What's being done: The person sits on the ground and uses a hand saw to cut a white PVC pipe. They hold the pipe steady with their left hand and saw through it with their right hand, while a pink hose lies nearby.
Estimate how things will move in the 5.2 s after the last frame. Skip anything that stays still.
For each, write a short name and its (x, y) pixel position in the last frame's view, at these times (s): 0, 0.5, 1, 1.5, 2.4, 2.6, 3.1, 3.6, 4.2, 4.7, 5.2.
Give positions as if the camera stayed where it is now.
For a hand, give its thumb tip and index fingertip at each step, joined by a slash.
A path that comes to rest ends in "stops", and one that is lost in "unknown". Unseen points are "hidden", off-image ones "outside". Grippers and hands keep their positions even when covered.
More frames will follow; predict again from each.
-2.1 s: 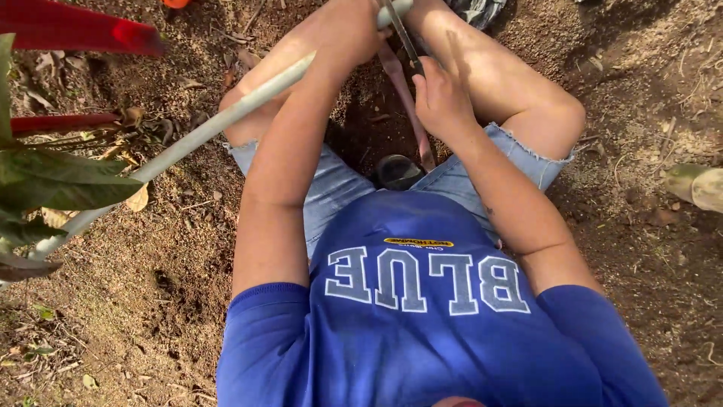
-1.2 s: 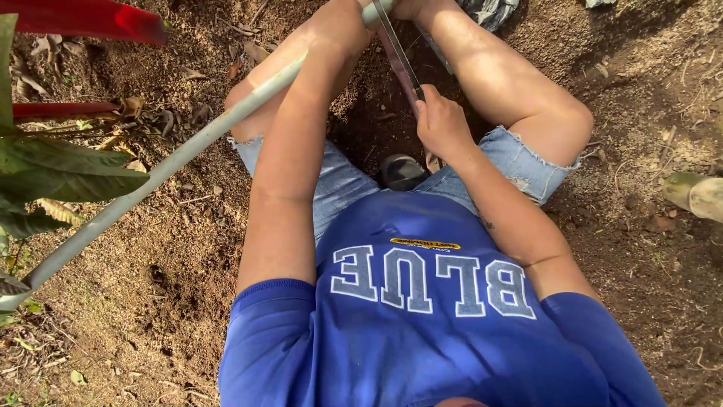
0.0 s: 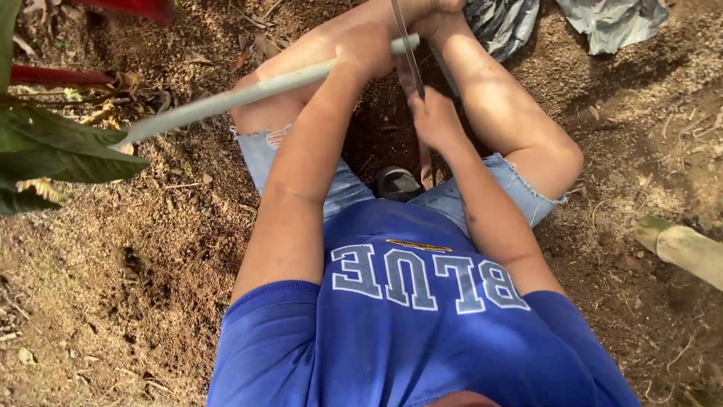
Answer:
long white PVC pipe: (190, 113) (188, 116) (187, 123) (179, 130) (176, 141) (186, 158) (184, 151) (185, 148) (184, 147) (181, 144) (169, 145)
hand saw: (409, 54) (402, 56) (409, 57) (397, 61) (395, 73) (398, 66) (399, 67) (399, 69) (399, 71) (398, 77) (395, 69)
left hand: (384, 56)/(376, 54) (371, 62)/(370, 60) (380, 53)/(375, 49) (377, 60)/(368, 53) (383, 71)/(370, 63) (380, 61)/(367, 51) (381, 60)/(367, 52) (380, 58)/(367, 51) (379, 56)/(368, 48) (382, 55)/(367, 55) (395, 54)/(396, 46)
right hand: (417, 103)/(415, 103) (411, 102)/(408, 106) (415, 105)/(410, 109) (412, 120)/(406, 128) (408, 133)/(403, 136) (413, 116)/(408, 120) (413, 121)/(410, 124) (411, 113)/(411, 122) (415, 122)/(405, 124) (424, 132)/(403, 150) (422, 124)/(404, 145)

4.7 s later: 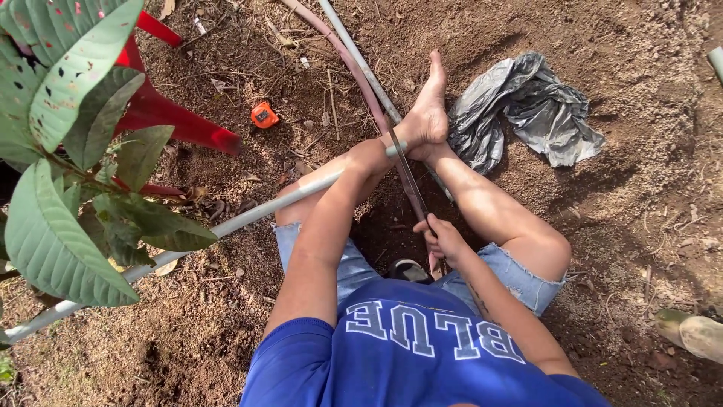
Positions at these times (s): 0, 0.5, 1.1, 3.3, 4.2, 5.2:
long white PVC pipe: (233, 224) (226, 222) (235, 224) (228, 234) (225, 236) (233, 239)
left hand: (395, 159)/(384, 160) (405, 157)/(405, 153) (400, 162)/(403, 154) (427, 86)/(433, 90) (444, 86)/(436, 66) (442, 145)/(415, 103)
right hand: (431, 215)/(415, 231) (430, 209)/(415, 227) (424, 193)/(409, 211) (422, 200)/(410, 217) (420, 207)/(408, 224) (432, 222)/(420, 239)

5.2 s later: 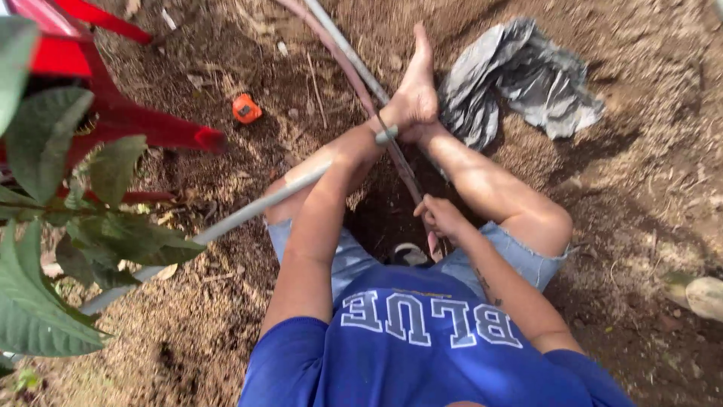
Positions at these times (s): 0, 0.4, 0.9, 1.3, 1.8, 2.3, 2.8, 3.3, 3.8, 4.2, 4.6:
hand saw: (402, 162) (409, 155) (404, 140) (404, 146) (398, 144) (401, 150) (403, 148) (403, 156) (401, 139) (406, 157) (405, 153)
left hand: (428, 114)/(400, 71) (382, 142)/(379, 138) (382, 144)/(381, 139) (391, 149)/(382, 143) (387, 147)/(382, 140) (386, 148)/(385, 139) (380, 145)/(395, 131) (389, 139)/(396, 123) (390, 132)/(402, 114) (404, 120)/(403, 122) (431, 97)/(410, 95)
right hand: (429, 195)/(418, 214) (434, 194)/(423, 203) (425, 176)/(415, 179) (424, 187)/(423, 178) (423, 194)/(422, 168) (421, 192)/(421, 187) (424, 192)/(424, 190) (425, 194)/(425, 193) (421, 178)/(422, 177) (425, 193)/(426, 189) (422, 193)/(425, 188)

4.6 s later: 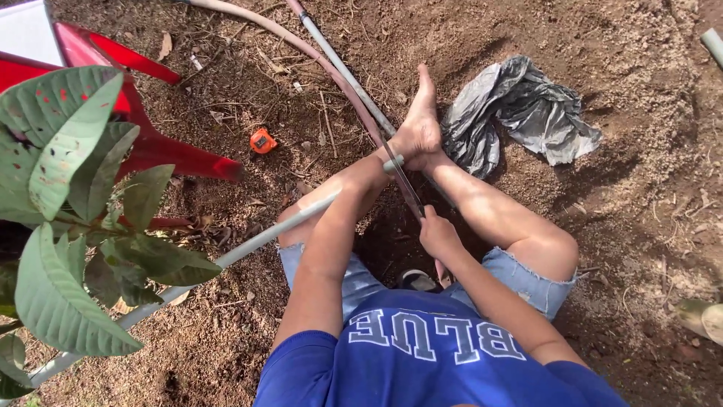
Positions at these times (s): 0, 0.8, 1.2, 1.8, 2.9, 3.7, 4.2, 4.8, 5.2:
hand saw: (406, 181) (400, 172) (402, 166) (401, 177) (405, 179) (399, 175) (399, 172) (409, 169) (401, 164)
left hand: (426, 129)/(407, 127) (390, 163)/(394, 164) (390, 159)/(392, 158) (394, 151)/(390, 159) (379, 165)/(391, 156) (386, 179)/(377, 173) (381, 163)/(377, 158) (380, 172)/(377, 167) (381, 172)/(375, 166)

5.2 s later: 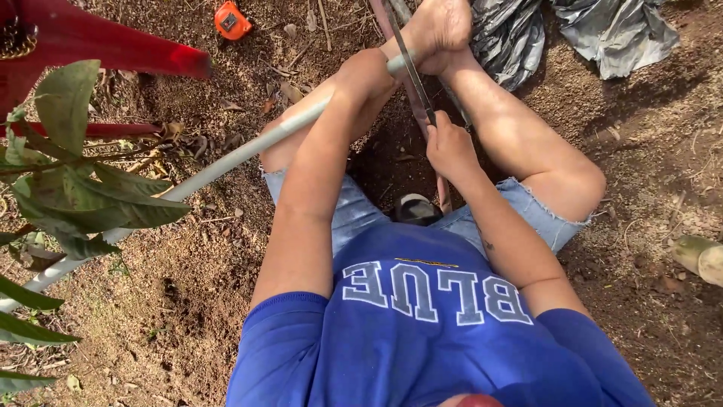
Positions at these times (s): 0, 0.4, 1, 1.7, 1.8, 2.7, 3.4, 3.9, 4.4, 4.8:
long white PVC pipe: (215, 171) (210, 171) (204, 166) (209, 173) (210, 176) (208, 175) (211, 184) (213, 181) (211, 179) (206, 182)
hand saw: (413, 75) (412, 79) (408, 85) (400, 76) (400, 86) (397, 79) (404, 90) (408, 99) stops
left hand: (386, 84)/(380, 76) (389, 81)/(379, 72) (387, 82)/(382, 78) (387, 99)/(377, 93) (387, 100)/(377, 93) (391, 102)/(378, 94) (390, 93)/(379, 87) (392, 98)/(378, 90) (393, 99)/(380, 93) (385, 87)/(385, 79)
right hand: (432, 130)/(436, 126) (429, 127)/(429, 127) (425, 128)/(426, 131) (418, 115)/(418, 118) (419, 123)/(419, 126) (416, 116)/(417, 120) (422, 132)/(422, 135) (428, 139)/(428, 141) (430, 141)/(429, 143) (429, 145)/(429, 146)

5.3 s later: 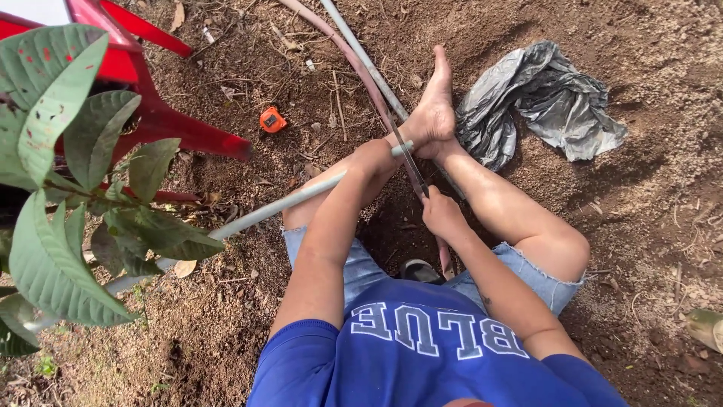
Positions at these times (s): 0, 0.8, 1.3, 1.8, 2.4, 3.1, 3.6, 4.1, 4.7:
left hand: (399, 169)/(389, 167) (388, 153)/(398, 152) (394, 154)/(399, 152) (397, 166)/(389, 164) (398, 167)/(390, 163) (389, 173)/(373, 163) (365, 181)/(361, 169) (350, 192)/(347, 177) (349, 190)/(343, 175)
right hand: (429, 199)/(429, 201) (431, 200)/(431, 203) (429, 196)/(430, 198) (428, 199)/(429, 203) (427, 197)/(428, 199) (434, 209)/(433, 210) (434, 211)/(433, 211) stops

